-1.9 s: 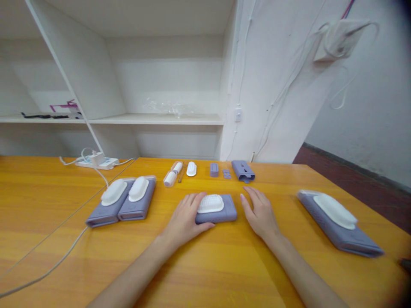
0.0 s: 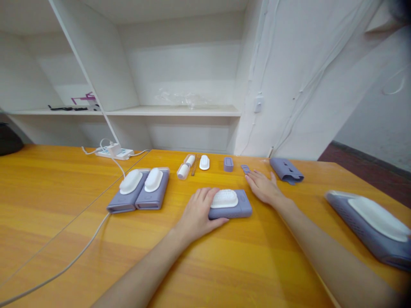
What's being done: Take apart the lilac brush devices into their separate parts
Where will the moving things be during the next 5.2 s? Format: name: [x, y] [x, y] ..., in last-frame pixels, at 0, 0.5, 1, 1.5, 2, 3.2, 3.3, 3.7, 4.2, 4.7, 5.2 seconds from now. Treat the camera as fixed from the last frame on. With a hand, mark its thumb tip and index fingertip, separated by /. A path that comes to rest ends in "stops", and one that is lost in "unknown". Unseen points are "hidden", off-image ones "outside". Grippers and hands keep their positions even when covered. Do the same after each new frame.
small flat lilac cover: [246, 169] [266, 170] [263, 170] [268, 171] stops
small lilac plastic tank: [229, 164] [229, 164] [229, 164] [229, 162] [253, 165] [260, 167] [260, 169] [262, 171] [264, 170] [259, 175] [261, 178]
right hand: [247, 177]/[245, 175] [260, 177]/[263, 179] [251, 172]/[252, 173] [226, 170]/[225, 171] [254, 171]/[253, 174] [259, 173]/[262, 169] [258, 173]/[264, 170] [261, 175]/[267, 169] [263, 166]/[268, 161] [258, 173]/[265, 167] [266, 188]/[268, 180]

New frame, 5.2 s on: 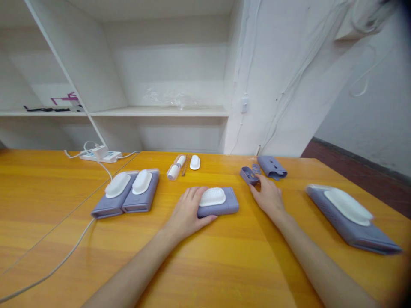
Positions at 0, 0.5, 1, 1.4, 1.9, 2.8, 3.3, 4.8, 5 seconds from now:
small lilac plastic tank: [249, 175] [247, 175] [247, 175] [245, 172] [244, 170] [244, 170] [247, 163] stops
right hand: [253, 184]/[255, 176] [254, 184]/[254, 180] [252, 183]/[252, 183] [248, 185]/[249, 179] [249, 180]/[253, 174] [247, 183]/[247, 174] [244, 176]/[245, 168] [238, 194]/[232, 184] [243, 191]/[241, 183]

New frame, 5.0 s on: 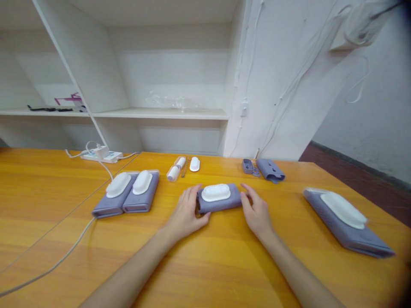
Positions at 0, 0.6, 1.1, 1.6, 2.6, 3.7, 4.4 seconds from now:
left hand: [207, 214]/[203, 187] [197, 212]/[201, 185] [197, 203]/[199, 183] [202, 204]/[201, 183] [205, 210]/[205, 191] [201, 203]/[200, 186] [210, 213]/[206, 188]
right hand: [241, 193]/[238, 185] [225, 207]/[230, 186] [224, 214]/[226, 189] [225, 211]/[226, 189] [236, 206]/[234, 185] [238, 204]/[234, 190] [225, 208]/[228, 189]

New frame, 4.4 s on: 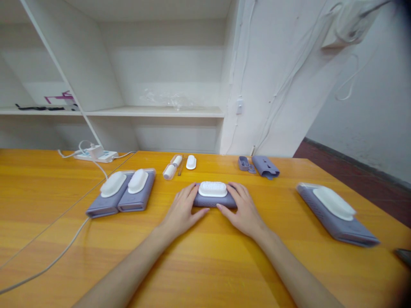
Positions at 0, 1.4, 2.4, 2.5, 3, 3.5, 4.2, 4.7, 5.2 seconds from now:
left hand: [207, 210]/[202, 185] [207, 208]/[206, 186] [209, 210]/[202, 192] [210, 210]/[201, 192] [209, 208]/[197, 185] [212, 215]/[205, 190] [215, 215]/[209, 187] [216, 216]/[207, 187] [212, 211]/[202, 184]
right hand: [221, 205]/[224, 186] [224, 198]/[225, 184] [216, 207]/[219, 189] [216, 207]/[219, 189] [218, 203]/[224, 185] [205, 208]/[229, 183] [208, 201]/[234, 181] [210, 199]/[234, 179] [213, 198]/[231, 178]

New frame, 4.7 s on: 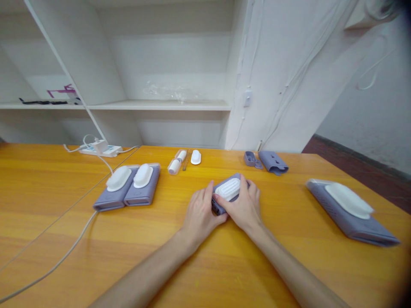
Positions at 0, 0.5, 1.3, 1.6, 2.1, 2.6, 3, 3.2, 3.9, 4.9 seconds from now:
lilac brush device with white head: [229, 192] [224, 190] [214, 186] [216, 187] [219, 188] [220, 189] [224, 195] stops
left hand: [223, 211]/[214, 182] [219, 206]/[209, 179] [208, 186]/[194, 176] [203, 182]/[197, 180] [215, 200]/[208, 184] [207, 199]/[211, 184] [207, 204]/[217, 192] [211, 206]/[218, 190] [224, 224]/[219, 183] [225, 223]/[220, 181]
right hand: [217, 194]/[241, 175] [220, 193]/[238, 173] [228, 192]/[232, 177] [229, 190]/[232, 178] [240, 185]/[236, 175] [238, 183]/[234, 177] [226, 192]/[232, 179] [224, 194]/[232, 179] [212, 210]/[230, 174] [215, 205]/[229, 174]

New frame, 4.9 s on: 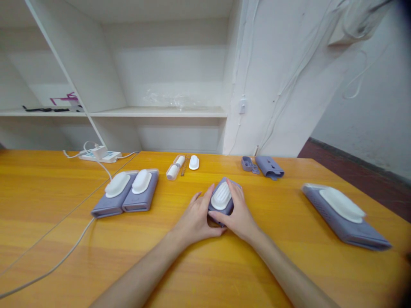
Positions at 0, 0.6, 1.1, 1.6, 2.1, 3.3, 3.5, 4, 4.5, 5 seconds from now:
lilac brush device with white head: [222, 200] [223, 203] [223, 204] [216, 195] [212, 196] [214, 193] [222, 194] [220, 195] [227, 197] [228, 195]
left hand: [222, 228]/[217, 186] [223, 231]/[220, 189] [223, 232]/[220, 189] [214, 207]/[202, 184] [212, 205]/[202, 189] [205, 193]/[196, 181] [216, 210]/[203, 183] [218, 212]/[206, 200] [216, 215]/[224, 205] [215, 212]/[218, 215]
right hand: [212, 211]/[225, 179] [214, 206]/[229, 175] [214, 204]/[228, 179] [217, 203]/[228, 181] [218, 209]/[228, 181] [225, 199]/[229, 186] [237, 188]/[232, 188] [241, 184]/[231, 184] [245, 181]/[234, 184] [244, 181]/[234, 183]

